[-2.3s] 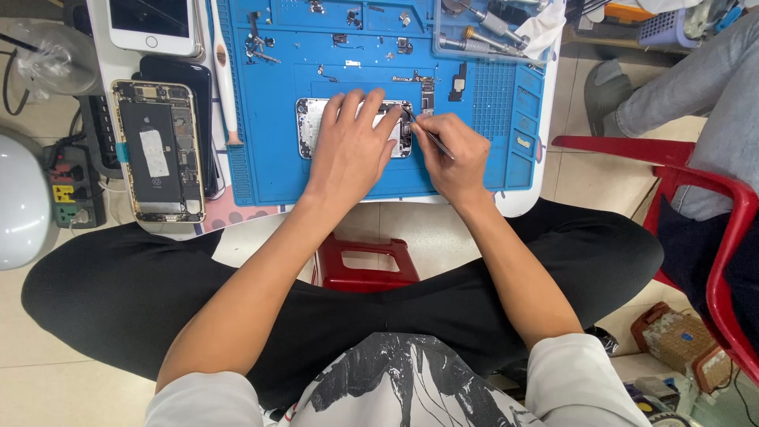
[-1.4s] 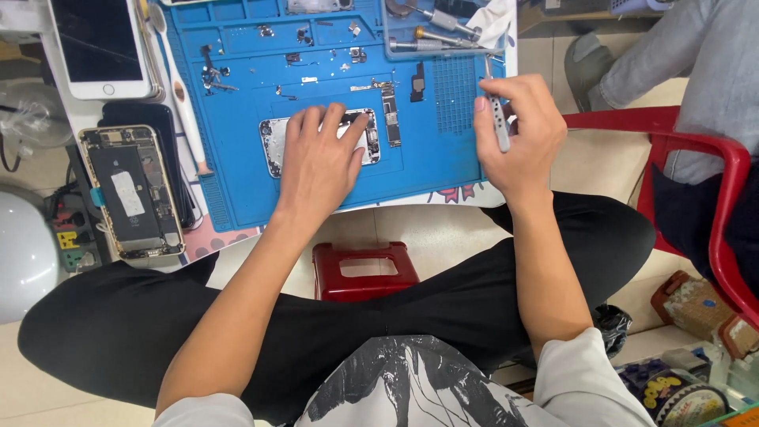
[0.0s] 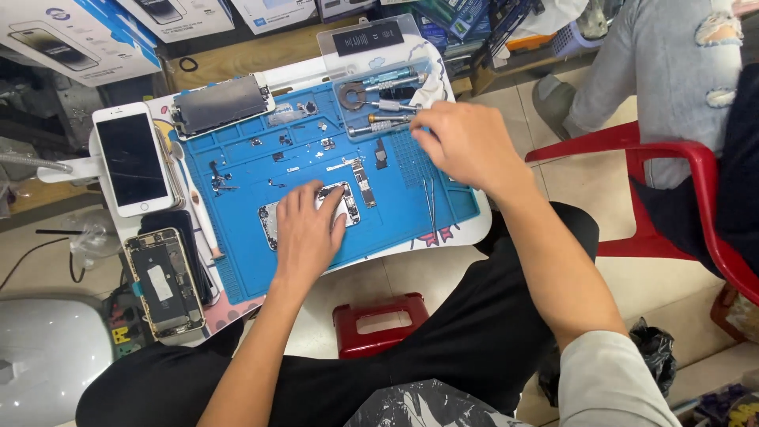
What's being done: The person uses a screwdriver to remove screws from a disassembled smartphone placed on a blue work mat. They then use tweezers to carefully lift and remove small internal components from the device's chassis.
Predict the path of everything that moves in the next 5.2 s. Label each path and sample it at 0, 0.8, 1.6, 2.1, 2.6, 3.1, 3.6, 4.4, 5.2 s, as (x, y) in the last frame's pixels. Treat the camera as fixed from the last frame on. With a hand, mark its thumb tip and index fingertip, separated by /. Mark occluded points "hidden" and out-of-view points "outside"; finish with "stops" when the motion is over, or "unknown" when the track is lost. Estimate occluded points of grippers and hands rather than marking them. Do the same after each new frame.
silver-handled precision screwdriver: (390, 106) (392, 106) (422, 161) (402, 183) (399, 162) (369, 156) (379, 167) (410, 145) (378, 202)
left hand: (340, 215)/(339, 194) (344, 217)/(342, 196) (344, 215)/(343, 196) (339, 213)/(340, 195) (340, 213)/(341, 195) (343, 213)/(342, 194) (346, 214)/(344, 194) (277, 232)/(300, 241) (369, 275)/(371, 287)
right hand: (417, 135)/(417, 133) (403, 111)/(398, 105) (420, 153)/(419, 160) (394, 178)/(401, 182) (386, 165)/(387, 165) (355, 162)/(357, 161) (368, 169)/(368, 161) (399, 151)/(396, 148) (356, 193)/(342, 209)

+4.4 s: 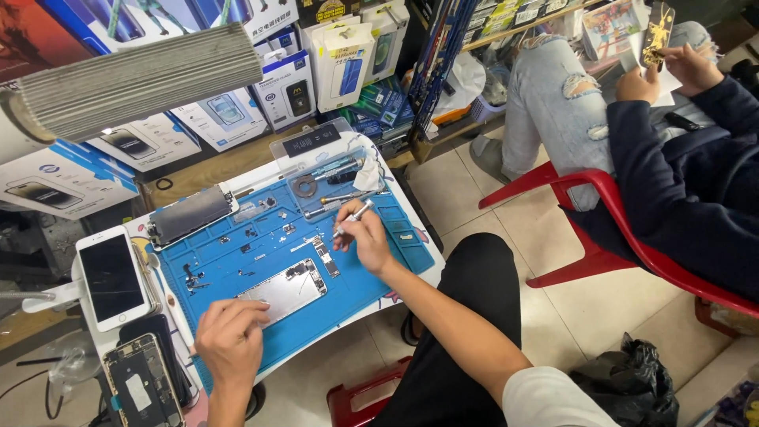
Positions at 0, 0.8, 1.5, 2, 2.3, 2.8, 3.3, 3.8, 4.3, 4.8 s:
silver-handled precision screwdriver: (352, 218) (325, 272) (291, 364) (283, 335) (301, 315) (288, 310) (296, 307) (348, 252) (334, 246) (323, 237)
left hand: (245, 319)/(267, 323) (331, 341)/(333, 351) (370, 386)/(375, 391) (311, 369)/(306, 372) (346, 348)/(352, 340) (307, 338)/(313, 279) (315, 329)/(338, 311) (301, 308)/(303, 299) (317, 302)/(303, 278) (327, 300)/(307, 272)
right hand: (344, 225)/(340, 223) (304, 268)/(296, 285) (309, 375)/(298, 381) (300, 374)/(290, 363) (322, 348)/(306, 331) (316, 328)/(302, 307) (304, 327)/(289, 326) (335, 250)/(332, 239) (325, 242)/(324, 248) (319, 229)/(316, 239)

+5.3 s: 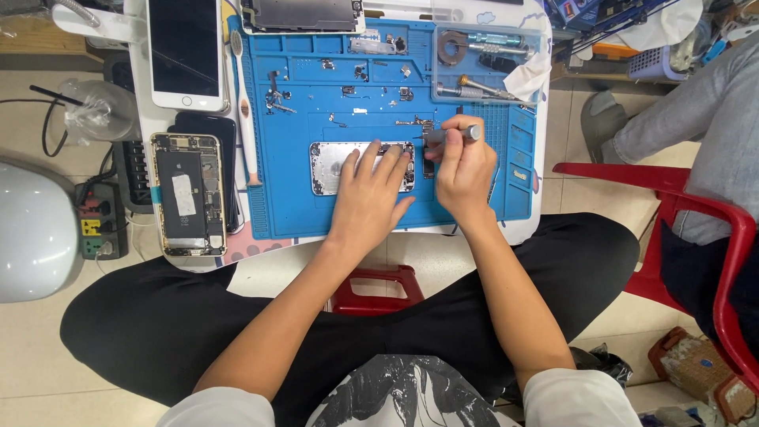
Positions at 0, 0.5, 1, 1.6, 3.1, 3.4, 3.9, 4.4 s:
silver-handled precision screwdriver: (452, 136) (434, 144) (433, 140) (428, 143) (414, 146) (409, 145) (411, 138) hidden
right hand: (459, 129)/(446, 130) (437, 138)/(427, 139) (432, 137)/(423, 139) (429, 140)/(420, 141) (410, 138)/(417, 141) (410, 134)/(427, 149) (409, 132)/(415, 132) (407, 131)/(404, 117)

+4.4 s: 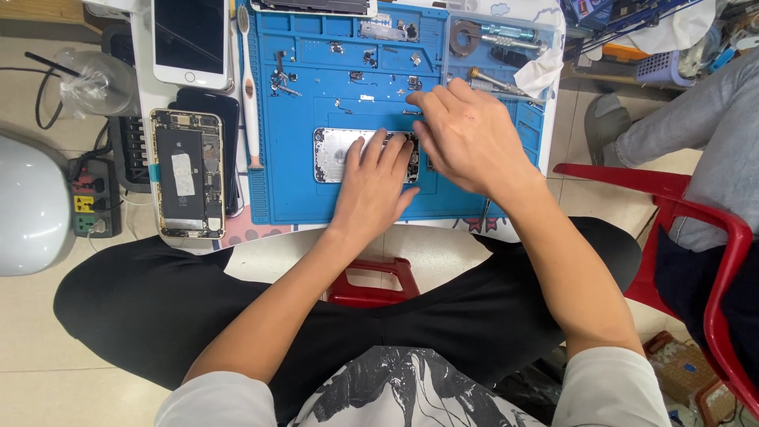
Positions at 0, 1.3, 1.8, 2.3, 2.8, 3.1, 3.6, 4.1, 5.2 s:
silver phone chassis: (366, 155) (367, 156) (365, 157) (365, 156) (367, 155) (367, 154) (366, 154) (366, 157) (395, 128)
silver-handled precision screwdriver: hidden (487, 83) (505, 56) (499, 64) stops
left hand: (416, 190)/(410, 144) (416, 183)/(407, 142) (416, 183)/(412, 138) (406, 193)/(408, 159) (389, 194)/(393, 158) (389, 195)/(391, 159) (389, 193)/(394, 156) (364, 183)/(372, 131) (378, 188)/(369, 124)
right hand: (419, 119)/(417, 105) (507, 79)/(495, 74) (527, 60)/(518, 47) (514, 67)/(512, 52) (418, 136)/(419, 136) (403, 135)/(409, 133) (401, 132)/(409, 132) (401, 136)/(401, 135) (390, 165)/(394, 165)

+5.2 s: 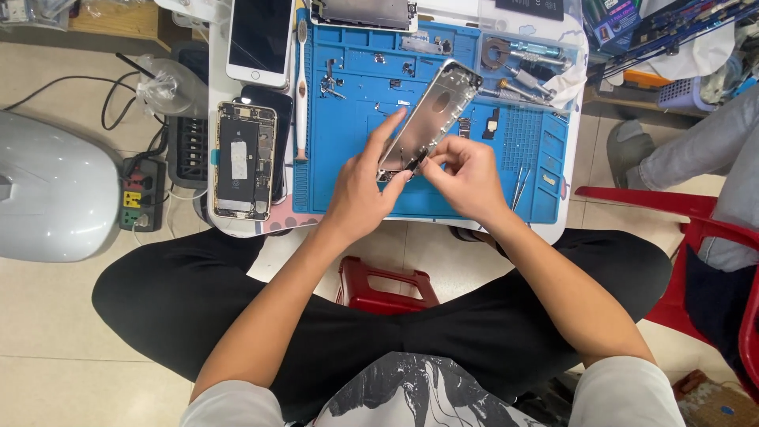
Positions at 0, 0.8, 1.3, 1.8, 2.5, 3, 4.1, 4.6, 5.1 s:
silver phone chassis: (429, 121) (426, 125) (409, 152) (408, 153) (405, 141) (406, 144) (403, 142) (404, 145) (403, 148)
metal tweezers: (519, 187) (517, 190) (535, 166) (456, 80) (416, 65) (409, 61) (417, 73) (423, 124) (432, 133)
left hand: (411, 178)/(407, 116) (395, 162)/(401, 148) (364, 159)/(378, 157) (379, 173)/(390, 142) (390, 124)/(403, 125) (391, 128)/(403, 122) (395, 123)/(399, 109) (401, 126)/(405, 118) (397, 127)/(406, 126)
right hand: (421, 160)/(424, 161) (519, 185)/(529, 194) (530, 176)/(536, 179) (457, 84)/(453, 77) (416, 67)/(417, 62) (412, 63)/(415, 59) (425, 74)/(423, 73) (435, 123)/(430, 122) (439, 133)/(436, 130)

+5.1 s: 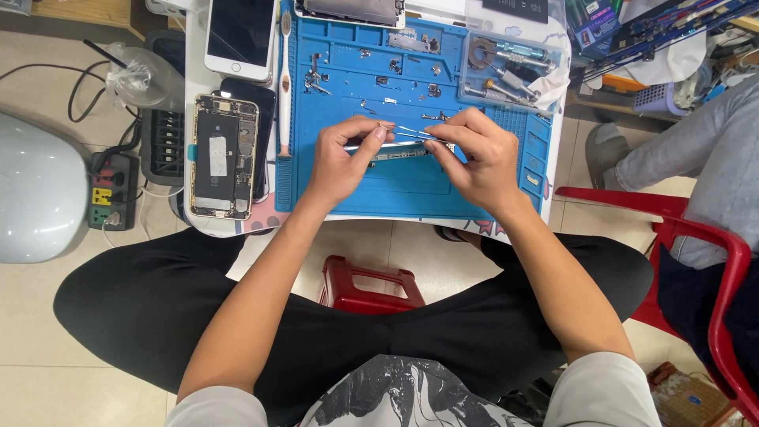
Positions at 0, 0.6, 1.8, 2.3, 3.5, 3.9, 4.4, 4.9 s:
metal tweezers: (422, 135) (418, 134) (394, 156) (389, 157) (397, 153) (400, 155) (401, 154) (395, 159)
left hand: (387, 128)/(396, 128) (387, 132)/(396, 129) (350, 152)/(356, 147) (349, 155)/(355, 146) (349, 154)/(356, 147) (347, 152)/(354, 149) (348, 153)/(355, 148) (350, 151)/(360, 139)
right hand: (429, 135)/(426, 132) (429, 133)/(423, 134) (406, 149)/(402, 156) (402, 149)/(398, 154) (404, 153)/(409, 153) (407, 155)/(410, 155) (408, 153)/(411, 156) (404, 159)/(409, 158)

